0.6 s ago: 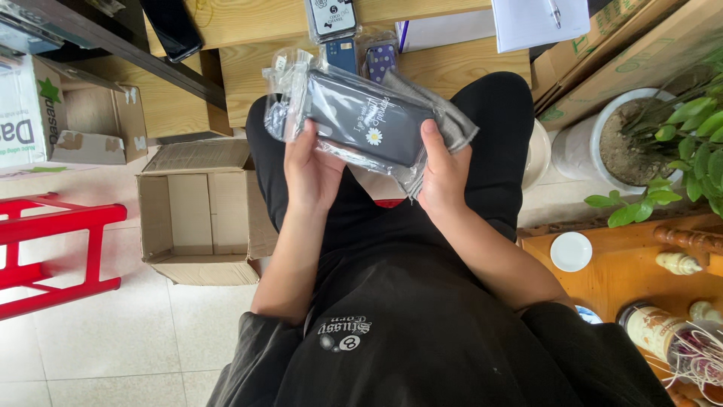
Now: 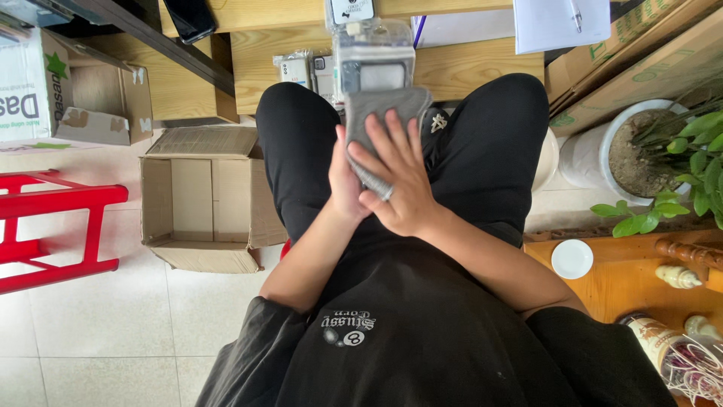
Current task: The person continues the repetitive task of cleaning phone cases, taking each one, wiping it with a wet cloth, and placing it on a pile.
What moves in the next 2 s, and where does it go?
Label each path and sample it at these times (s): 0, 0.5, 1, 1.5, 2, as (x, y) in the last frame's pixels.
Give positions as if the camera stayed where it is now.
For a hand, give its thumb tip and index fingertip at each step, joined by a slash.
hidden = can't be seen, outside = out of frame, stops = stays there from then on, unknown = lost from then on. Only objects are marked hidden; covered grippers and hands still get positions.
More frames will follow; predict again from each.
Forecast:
black daisy phone case in clear plastic bag: (378, 107) (396, 160) (342, 109) (384, 142) (357, 113)
gray cloth: (384, 127) (437, 90) (383, 173) (418, 111) (402, 167)
left hand: (336, 130)/(382, 119) (387, 198)/(398, 137) (328, 136)/(348, 95) (377, 172)/(381, 119) (335, 122)/(321, 72)
right hand: (362, 205)/(350, 150) (442, 118)/(434, 69) (377, 213)/(374, 164) (408, 147)/(409, 98) (377, 225)/(362, 171)

